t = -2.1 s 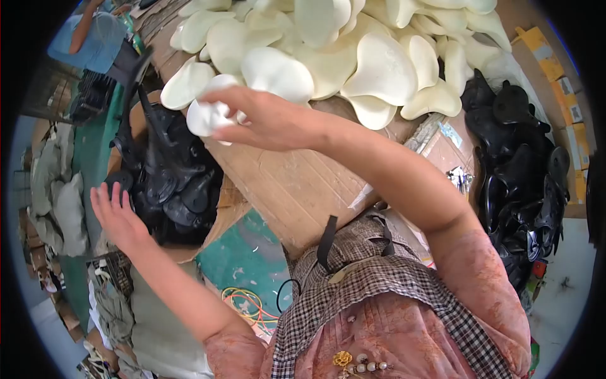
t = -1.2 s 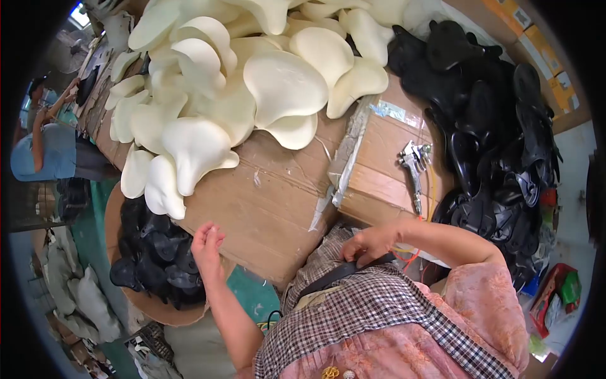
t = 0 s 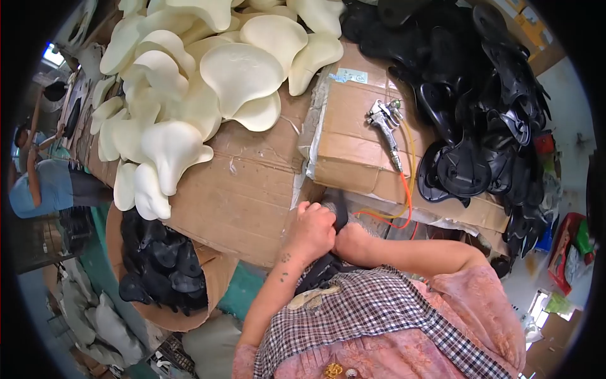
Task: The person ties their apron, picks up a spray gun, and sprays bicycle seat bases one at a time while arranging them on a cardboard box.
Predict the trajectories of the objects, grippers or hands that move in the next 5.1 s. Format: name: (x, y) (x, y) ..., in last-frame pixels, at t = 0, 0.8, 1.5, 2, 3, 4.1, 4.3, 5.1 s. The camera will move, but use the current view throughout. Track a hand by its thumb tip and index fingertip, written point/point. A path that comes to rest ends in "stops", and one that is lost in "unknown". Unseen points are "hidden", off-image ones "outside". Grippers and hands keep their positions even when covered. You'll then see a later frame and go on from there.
black plastic seat base: hidden hidden hidden outside outside (132, 59) (131, 64) (134, 64)
left hand: (330, 226)/(329, 226) (326, 226)/(323, 226) (222, 189)/(223, 184) (78, 99)/(74, 99) (128, 6)/outside (107, 76)/(112, 72) stops
right hand: (344, 252)/(346, 250) (345, 248)/(344, 244) (263, 42)/(250, 35) outside outside outside outside outside

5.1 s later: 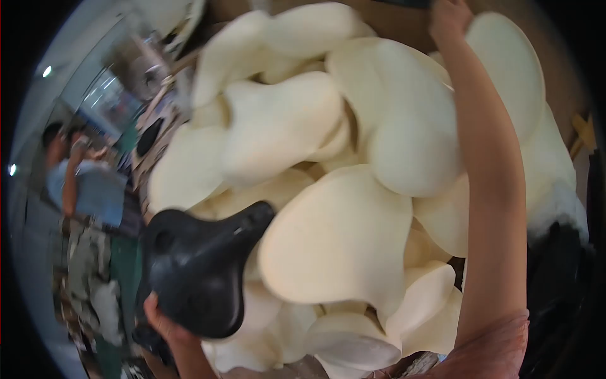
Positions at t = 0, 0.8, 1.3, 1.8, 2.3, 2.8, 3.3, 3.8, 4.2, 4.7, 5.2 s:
black plastic seat base: (199, 267) outside hidden hidden hidden hidden hidden hidden hidden hidden hidden
black plastic seat base: (405, 3) (102, 378) hidden hidden hidden hidden hidden hidden hidden hidden hidden
black plastic seat base: hidden hidden (516, 290) (516, 290) (516, 290) (505, 343) (456, 377) (434, 362) stops
black plastic seat base: hidden hidden hidden hidden (536, 346) (536, 346) (536, 346) (510, 356) (500, 356) outside outside
left hand: (151, 293)/(163, 272) outside outside outside (491, 337)/(502, 319) (497, 359)/(500, 344) outside/(446, 368) (486, 355)/(497, 339) (514, 333)/(514, 319) (446, 378)/(448, 367) outside/(433, 378)
right hand: outside outside/(88, 364) outside outside unknown

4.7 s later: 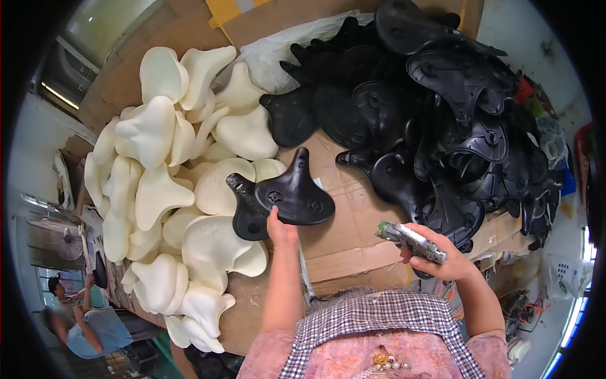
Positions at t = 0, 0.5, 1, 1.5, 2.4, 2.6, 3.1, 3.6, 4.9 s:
metal spray gun: (412, 243) (447, 225) (423, 238) (358, 248) (452, 164) (421, 148) (381, 166) (401, 169) (496, 260)
black plastic seat base: (250, 210) (250, 210) (243, 203) (244, 294) hidden hidden hidden hidden hidden
black plastic seat base: (296, 195) (304, 204) (280, 201) (229, 286) hidden hidden hidden hidden hidden
black plastic seat base: (289, 117) (289, 117) (289, 117) (289, 117) (289, 117) (291, 118) (302, 131) (318, 143) (268, 225)
left hand: (275, 205)/(276, 200) (275, 219)/(272, 214) (259, 223)/(248, 223) (232, 304)/(217, 300) (282, 142)/(272, 138) (276, 137)/(269, 138) (281, 110)/(277, 107) (298, 167)/(300, 169) (396, 187)/(394, 189)
right hand: (410, 264)/(403, 227) (438, 245)/(432, 211) (426, 259)/(416, 217) (369, 257)/(359, 228) (454, 203)/(447, 169) (426, 190)/(423, 160) (387, 205)/(387, 173) (404, 200)/(404, 165) (484, 277)/(486, 239)

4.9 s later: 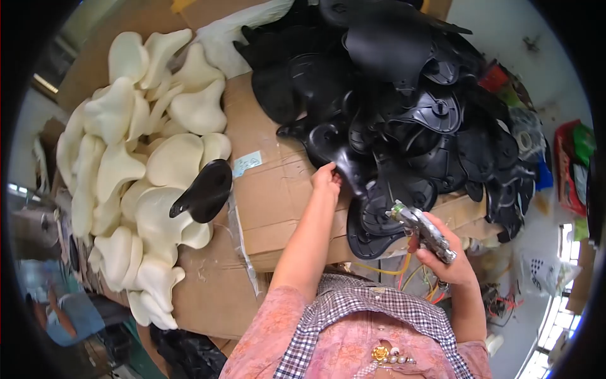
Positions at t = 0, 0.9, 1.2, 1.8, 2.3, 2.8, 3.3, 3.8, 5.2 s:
metal spray gun: (422, 230) (426, 253) (461, 233) (437, 239) (404, 246) (409, 249) (445, 241) (406, 256) (378, 237)
black plastic seat base: (333, 150) (251, 191) (228, 218) (231, 265) stops
black plastic seat base: (405, 189) (405, 189) (405, 189) (308, 216) (267, 193) (242, 205) (182, 272) stops
black plastic seat base: (371, 227) (371, 227) (371, 227) (371, 227) (371, 227) (371, 227) (384, 214) (264, 206) (198, 235)
black plastic seat base: hidden (325, 149) (325, 149) (325, 149) (325, 149) (325, 149) (325, 149) (325, 149) (243, 171)
left hand: (334, 160)/(332, 162) (248, 210)/(241, 206) (231, 219)/(224, 218) (296, 201)/(289, 192) (241, 205)/(243, 207) (225, 234)/(222, 230) (355, 250)/(364, 233) (253, 237)/(257, 236) (214, 189)/(215, 187)
right hand: (417, 254)/(420, 210) (426, 273)/(418, 239) (456, 257)/(455, 216) (434, 261)/(432, 225) (404, 265)/(394, 232) (409, 272)/(398, 231) (440, 261)/(439, 224) (404, 276)/(395, 245) (379, 257)/(367, 224)

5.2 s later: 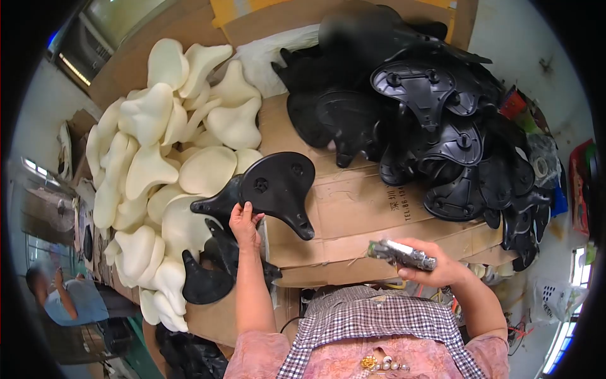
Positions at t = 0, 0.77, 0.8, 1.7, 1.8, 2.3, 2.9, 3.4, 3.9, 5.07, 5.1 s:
metal spray gun: (402, 255) (581, 172) (588, 162) (415, 158) (418, 161) (414, 137) (385, 134) (397, 157) (398, 150) (371, 127) (374, 125)
black plastic seat base: (278, 188) (265, 203) stops
black plastic seat base: (348, 121) (348, 121) (348, 121) (297, 167) (293, 169) (236, 130) (236, 130) (236, 130) (236, 130) hidden hidden
black plastic seat base: (305, 117) (305, 117) (305, 117) (305, 117) (305, 117) (310, 110) (272, 161) (221, 152) (194, 153) stops
black plastic seat base: hidden hidden hidden hidden hidden hidden hidden (296, 98) (285, 115) (231, 130) (230, 132)
left hand: (249, 202)/(250, 200) (262, 166)/(255, 161) (273, 155)/(267, 152) (274, 198)/(270, 191) (267, 200)/(263, 193) (320, 131)/(306, 122) (246, 172)/(249, 170) (223, 165)/(213, 157) (306, 152)/(295, 139) (199, 155)/(201, 150) (198, 157)/(201, 153)
right hand: (402, 273)/(394, 243) (576, 213)/(571, 181) (587, 211)/(579, 173) (417, 181)/(404, 147) (419, 185)/(406, 151) (417, 152)/(407, 129) (387, 158)/(376, 125) (400, 179)/(387, 147) (399, 171)/(388, 140) (373, 151)/(360, 120) (375, 149)/(362, 117)

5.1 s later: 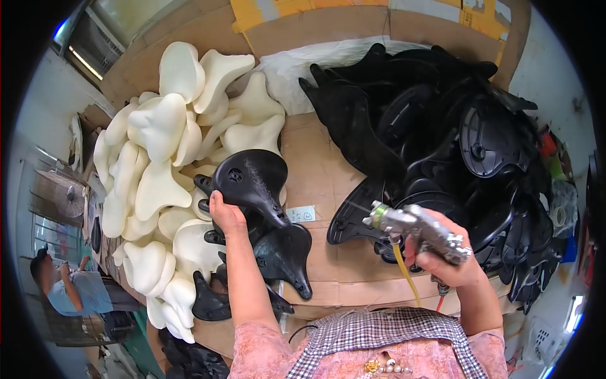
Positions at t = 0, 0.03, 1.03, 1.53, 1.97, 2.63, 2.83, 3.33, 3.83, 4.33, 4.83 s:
metal spray gun: (419, 230) (424, 231) (463, 232) (463, 238) (450, 242) (440, 246) (429, 249) (443, 248) (449, 219) (439, 231) (434, 243)
black plastic seat base: (251, 183) (250, 185) (220, 191) stops
black plastic seat base: (366, 142) (366, 142) (351, 152) (315, 179) (286, 190) (273, 192) (273, 192) (273, 192) (273, 192) (273, 192) hidden
black plastic seat base: (355, 214) (355, 214) (355, 214) (355, 214) (355, 214) (324, 174) (313, 184) (213, 155) (185, 169) stops
black plastic seat base: hidden hidden hidden (358, 113) (358, 113) (358, 113) (358, 113) (358, 113) (370, 107) (355, 108) (282, 165)
left hand: (213, 190)/(216, 184) (213, 192)/(216, 186) (338, 147)/(335, 145) (286, 175)/(291, 165) (254, 188)/(258, 176) (301, 194)/(295, 186) (275, 200)/(276, 193) (218, 202)/(223, 195) (352, 91)/(337, 97) (354, 87)/(339, 88) (255, 183)/(239, 186)
right hand: (415, 263)/(408, 217) (418, 263)/(412, 216) (459, 257)/(458, 216) (453, 270)/(455, 222) (445, 268)/(443, 228) (436, 269)/(432, 233) (427, 271)/(422, 237) (440, 270)/(438, 232) (445, 242)/(442, 208) (435, 256)/(433, 217) (437, 267)/(425, 233)

